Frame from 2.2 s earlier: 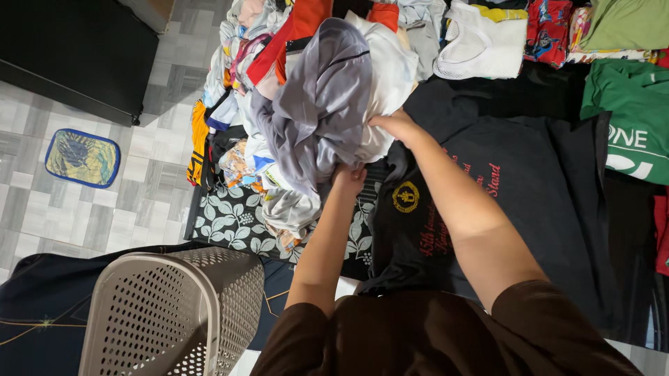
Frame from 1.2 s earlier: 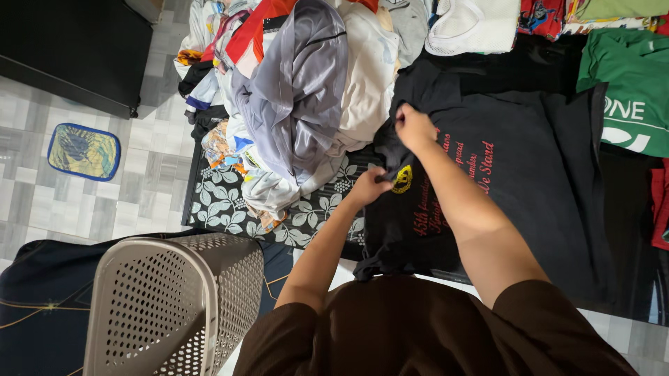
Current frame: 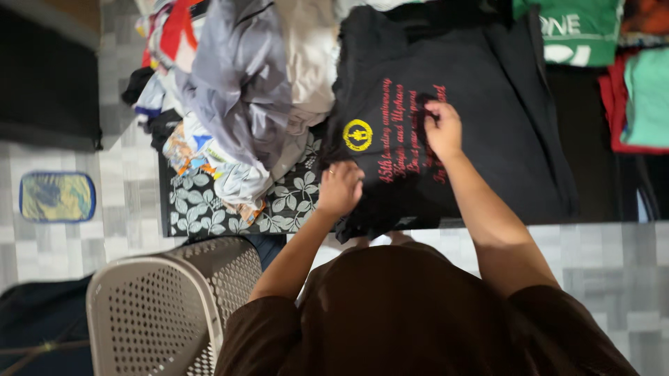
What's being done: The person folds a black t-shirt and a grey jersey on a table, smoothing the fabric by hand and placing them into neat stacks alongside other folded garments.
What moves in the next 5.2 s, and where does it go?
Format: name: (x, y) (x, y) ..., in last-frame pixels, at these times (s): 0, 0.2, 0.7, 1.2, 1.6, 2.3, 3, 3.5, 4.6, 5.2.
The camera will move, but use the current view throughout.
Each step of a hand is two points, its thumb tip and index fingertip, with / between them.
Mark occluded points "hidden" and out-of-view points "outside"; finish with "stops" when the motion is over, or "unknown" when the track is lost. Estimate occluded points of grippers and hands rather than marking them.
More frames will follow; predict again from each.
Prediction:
black printed t-shirt: (444, 125) (456, 126) (452, 137) (455, 143) (453, 141) (449, 126) (448, 127) (454, 144) (467, 152) (471, 154)
left hand: (360, 185)/(360, 173) (376, 225)/(376, 201) (369, 236)/(375, 212) (364, 221)/(370, 211) (356, 238)/(365, 225) (349, 155)/(338, 130) (352, 193)/(337, 182) (357, 212)/(339, 197) (372, 156)/(368, 150) (364, 146)/(364, 136)
right hand: (429, 117)/(429, 107) (476, 146)/(476, 136) (508, 198)/(536, 172) (547, 219)/(549, 204) (581, 219)/(578, 220) (562, 138)/(589, 122) (549, 164)/(566, 170) (565, 181)/(606, 163) (413, 160)/(416, 147) (417, 152)/(415, 148)

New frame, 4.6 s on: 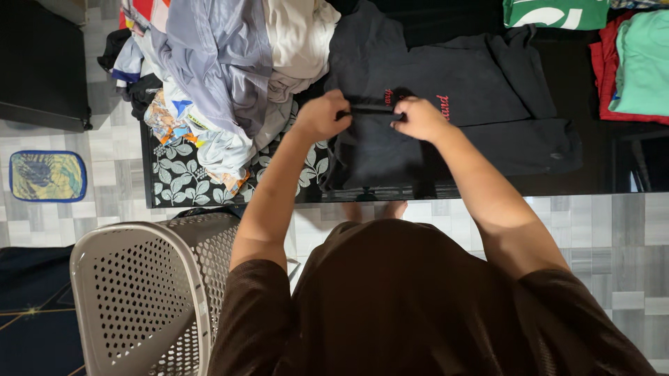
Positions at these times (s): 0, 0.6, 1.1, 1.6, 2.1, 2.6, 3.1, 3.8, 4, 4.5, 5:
black printed t-shirt: (444, 113) (449, 116) (447, 113) (446, 112) (436, 116) (420, 116) (423, 114) (434, 108) (437, 104) (445, 95) (443, 120)
left hand: (349, 119)/(345, 113) (343, 110)/(342, 99) (340, 176)/(352, 166) (358, 177)/(351, 170) (367, 67)/(365, 58) (363, 34)/(350, 17) (356, 53)/(346, 41) (356, 43)/(348, 32) (354, 39)/(346, 22) (358, 75)/(360, 48) (379, 145)/(374, 119)
right hand: (393, 125)/(396, 112) (397, 119)/(396, 115) (404, 172)/(397, 163) (394, 177)/(394, 166) (503, 77)/(504, 73) (485, 51)/(494, 51) (505, 48)/(504, 55) (548, 21)/(551, 20) (549, 19)/(547, 18) (564, 39)/(573, 35) (543, 89)/(556, 84)

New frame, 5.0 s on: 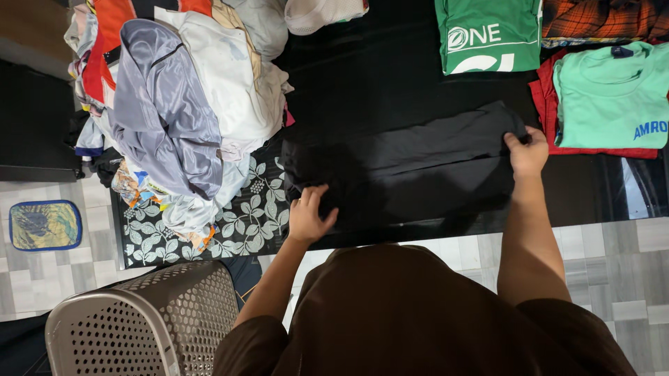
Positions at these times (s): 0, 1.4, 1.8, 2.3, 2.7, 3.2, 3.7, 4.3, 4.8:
black printed t-shirt: (402, 175) (404, 186) (402, 190) (399, 190) (403, 188) (399, 198) (403, 189) stops
left hand: (334, 210)/(326, 188) (313, 211)/(309, 208) (311, 223)/(305, 220) (293, 216)/(293, 209) (309, 242)/(313, 232) (305, 203)/(299, 195) (317, 230)/(310, 222) (305, 190)/(296, 172) (304, 199)/(279, 170)
right hand: (507, 133)/(521, 128) (344, 198)/(346, 184) (340, 209)/(342, 177) (360, 205)/(354, 192) (373, 194)/(364, 184) (358, 184)/(355, 175) (356, 214)/(350, 207) (352, 172)/(354, 153) (346, 173)/(348, 156)

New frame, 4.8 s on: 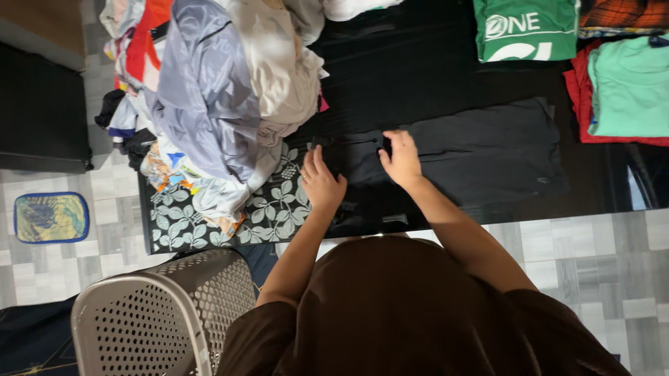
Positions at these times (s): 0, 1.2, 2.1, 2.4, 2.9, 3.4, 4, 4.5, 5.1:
black printed t-shirt: (437, 162) (424, 182) (402, 183) (392, 181) (388, 178) (392, 177) (392, 174) (387, 168) (391, 165)
left hand: (339, 177)/(317, 147) (488, 128)/(477, 112) (448, 127)/(457, 119) (420, 131)/(433, 126) (423, 133)/(429, 123) (419, 115)/(419, 110) (418, 121)/(413, 111) (437, 140)/(426, 115) (424, 135)/(411, 120)
right hand: (381, 151)/(385, 134) (497, 170)/(514, 168) (457, 179)/(470, 154) (427, 190)/(436, 163) (434, 193)/(442, 183) (441, 196)/(441, 191) (440, 199)/(437, 189) (466, 151)/(484, 137) (452, 133)/(444, 110)

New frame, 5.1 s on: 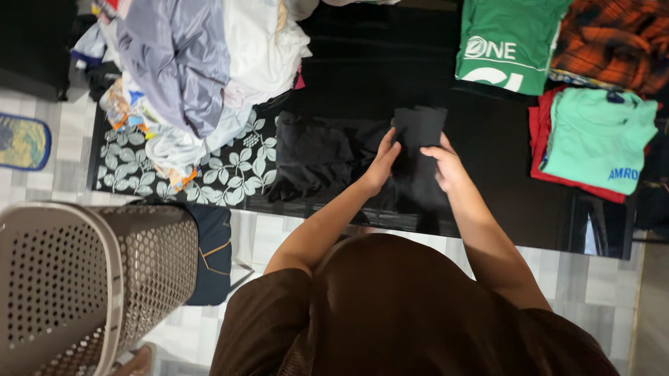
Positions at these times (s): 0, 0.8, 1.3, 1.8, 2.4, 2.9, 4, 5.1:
black printed t-shirt: (361, 165) (335, 160) (330, 157) (328, 158) (337, 165) (368, 123) (412, 111) (424, 78)
left hand: (399, 145)/(394, 129) (312, 142)/(336, 144) (320, 178)/(302, 159) (318, 185)/(304, 171) (312, 185)/(312, 176) (342, 114)/(337, 94) (390, 95)/(419, 94) (391, 54)/(389, 54)
right hand: (425, 150)/(425, 126) (323, 141)/(334, 112) (327, 141)/(322, 120) (330, 133)/(328, 99) (335, 139)/(341, 113) (398, 115)/(401, 100) (470, 86)/(499, 69) (470, 73)/(481, 61)

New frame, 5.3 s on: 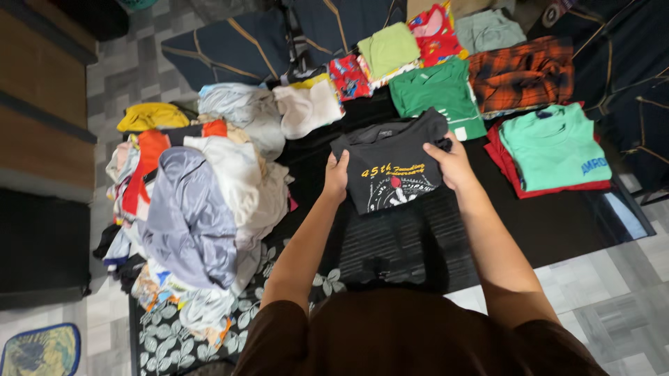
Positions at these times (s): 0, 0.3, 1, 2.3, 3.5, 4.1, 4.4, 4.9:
black printed t-shirt: (395, 164) (418, 135) (418, 111) (417, 109) (422, 93) stops
shiny grey jersey: (190, 217) (190, 217) (190, 217) (190, 217) (190, 217) (175, 205) (191, 202) (207, 193)
white garment: (243, 180) (243, 180) (243, 180) (243, 180) (243, 180) (243, 180) (222, 172) (214, 171)
left hand: (346, 151)/(349, 147) (369, 124)/(369, 116) (373, 102)/(371, 104) (403, 136)/(389, 115) (332, 165)/(309, 145) (230, 209)/(192, 188) (207, 224)/(169, 218) (203, 206)/(204, 202)
right hand: (426, 146)/(428, 130) (448, 111)/(452, 97) (443, 88)/(444, 80) (412, 120)/(424, 97) (333, 157)/(336, 128) (270, 189)/(268, 158) (261, 203)/(261, 173) (245, 221)/(237, 186)

